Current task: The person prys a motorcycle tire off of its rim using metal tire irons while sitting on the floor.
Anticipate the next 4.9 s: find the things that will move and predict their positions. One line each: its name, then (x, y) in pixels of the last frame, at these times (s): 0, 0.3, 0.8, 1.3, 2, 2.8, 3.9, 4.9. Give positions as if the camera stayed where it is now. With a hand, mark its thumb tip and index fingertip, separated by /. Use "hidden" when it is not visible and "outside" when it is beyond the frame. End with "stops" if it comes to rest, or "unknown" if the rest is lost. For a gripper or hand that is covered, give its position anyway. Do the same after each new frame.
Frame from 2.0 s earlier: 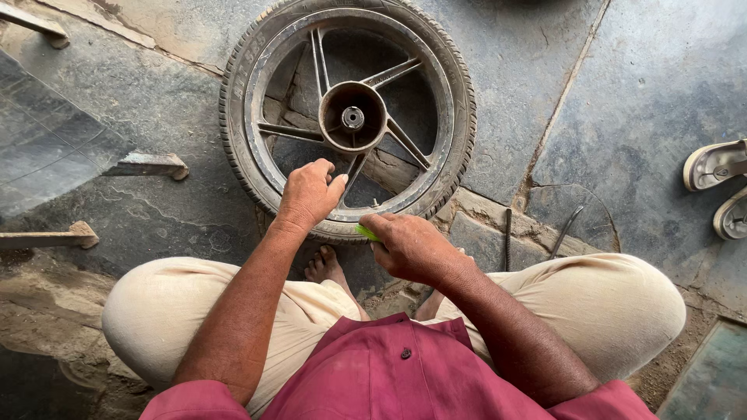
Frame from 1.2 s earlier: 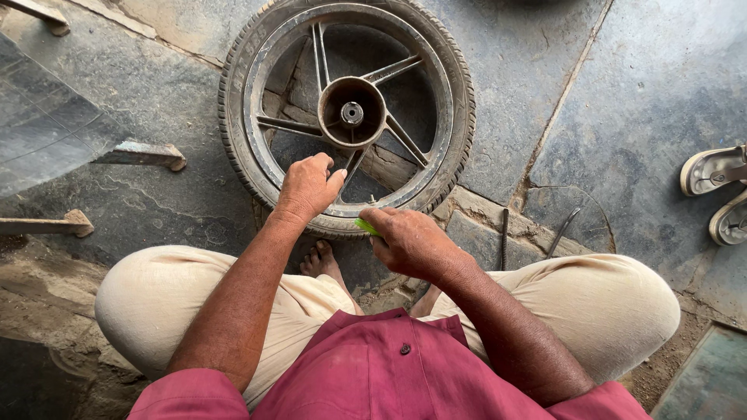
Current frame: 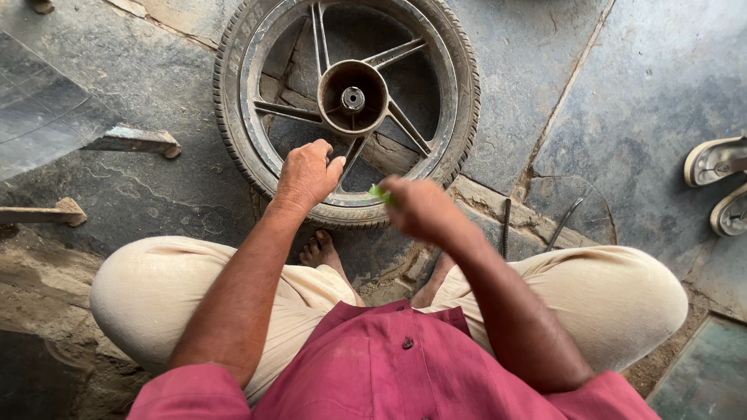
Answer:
small green-handled valve tool: (381, 194) (393, 145) (381, 152) (378, 148) (369, 151) (369, 152) (366, 149) (369, 145)
left hand: (340, 160)/(328, 154) (357, 162)/(355, 159) (369, 180)/(372, 179) (370, 178)/(372, 178) (371, 176)/(371, 179) (374, 178)/(372, 180) (372, 167)/(374, 179) (377, 172)/(374, 178)
right hand: (388, 201)/(381, 193) (393, 155)/(391, 146) (378, 154)/(382, 147) (375, 151)/(378, 144) (368, 156)/(370, 150) (367, 156)/(370, 154) (362, 158)/(369, 155) (365, 154)/(375, 143)

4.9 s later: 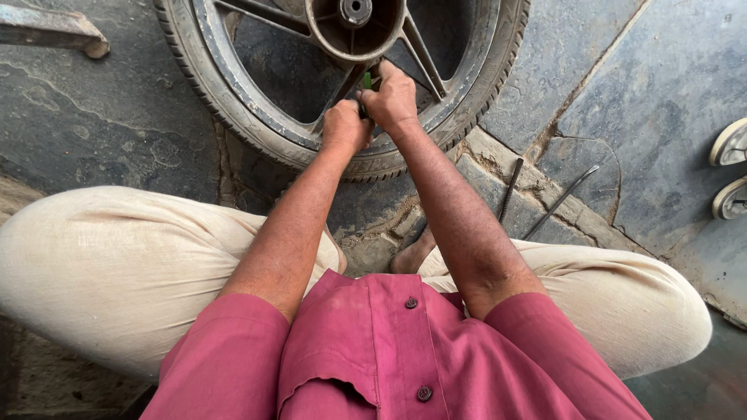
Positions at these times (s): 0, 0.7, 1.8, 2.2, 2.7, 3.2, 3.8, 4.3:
small green-handled valve tool: (366, 82) (367, 86) (391, 85) (370, 85) (365, 90) (364, 86) (360, 90) (358, 85)
left hand: (371, 118)/(366, 125) (364, 134)/(360, 128) (366, 132)/(362, 124) (364, 128)/(359, 124) (367, 129)/(362, 124) (367, 125)/(359, 120) (362, 117)/(358, 118) (361, 120)/(350, 121)
right hand: (360, 92)/(374, 80) (368, 97)/(376, 86) (381, 93)/(388, 80) (363, 97)/(369, 83) (359, 106)/(363, 97) (357, 99)/(370, 94) (351, 102)/(367, 101) (349, 97)/(365, 93)

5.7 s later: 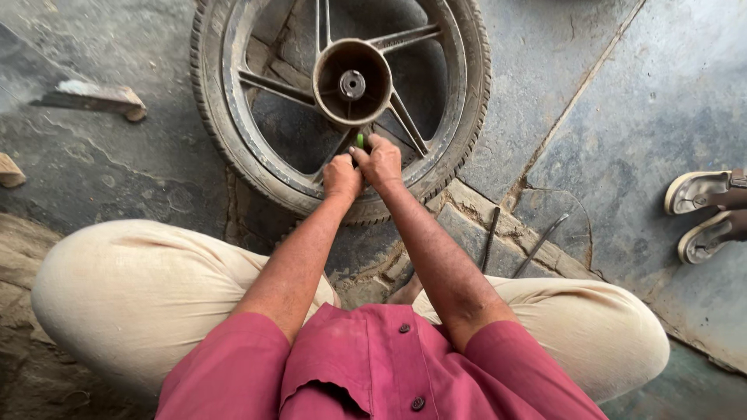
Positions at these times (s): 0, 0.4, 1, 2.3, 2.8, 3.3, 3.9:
left hand: (361, 157)/(354, 165) (363, 161)/(360, 174) (361, 156)/(356, 164) (359, 171)/(353, 169) stops

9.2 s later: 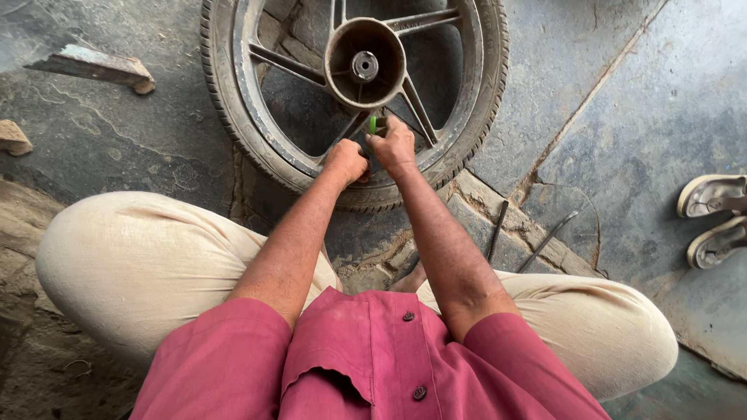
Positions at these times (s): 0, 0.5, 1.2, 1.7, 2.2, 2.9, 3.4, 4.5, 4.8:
motorcycle wheel with tire: (363, 65) (363, 65) (363, 65) (363, 65) (363, 65) (410, 62) (400, 85) (419, 58) (420, 58)
small green-handled valve tool: (372, 126) (379, 126) (456, 116) (593, 143) (578, 234) stops
left hand: (368, 168)/(367, 165) (364, 163)/(365, 162) (426, 100)/(423, 109) (404, 45)/(390, 46) (189, 24)/(189, 69) outside/(244, 40) (236, 13)/(240, 65) outside/(285, 6) outside/(277, 3)
right hand: (366, 136)/(379, 130) (379, 129)/(377, 118) (434, 109)/(434, 106) (573, 141)/(572, 148) (525, 93)/(517, 105) (546, 92)/(529, 114) (536, 128)/(528, 142) (510, 84)/(559, 92) (502, 88)/(551, 95)

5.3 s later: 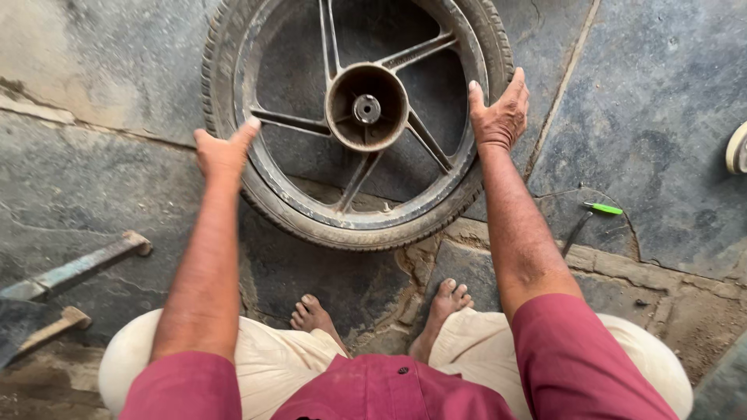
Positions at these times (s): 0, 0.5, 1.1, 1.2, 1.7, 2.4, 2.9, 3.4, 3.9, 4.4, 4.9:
motorcycle wheel with tire: (365, 108) (350, 109) (370, 107) (374, 99) (378, 87) (375, 108) (361, 151) (373, 122) (368, 93) (373, 131) (389, 128)
dark straight tire iron: (526, 257) (526, 257) (526, 257) (526, 257) (538, 271) (551, 320) (415, 337) (343, 200) (262, 46) (286, 66) (320, 51)
silver tire iron with ring end: (573, 236) (573, 236) (573, 236) (573, 236) (569, 272) (586, 276) (422, 272) (349, 260) (302, 205) (349, 233) (348, 227)
left hand: (257, 125)/(208, 134) (273, 161)/(228, 191) (358, 238)/(353, 193) (380, 235)/(370, 193) (388, 229)/(372, 180) (411, 231)/(392, 202) (433, 213)/(414, 218) (258, 95)/(252, 101) (264, 74)/(263, 74) (291, 75)/(291, 80) (314, 73)/(306, 76)
right hand: (471, 86)/(522, 69) (512, 157)/(527, 156) (518, 272)/(529, 272) (512, 271)/(522, 273) (508, 266)/(521, 266) (531, 243)/(531, 240) (413, 243)/(409, 233) (372, 243)/(365, 232) (341, 205)/(338, 201) (397, 231)/(396, 228) (392, 228)/(387, 222)

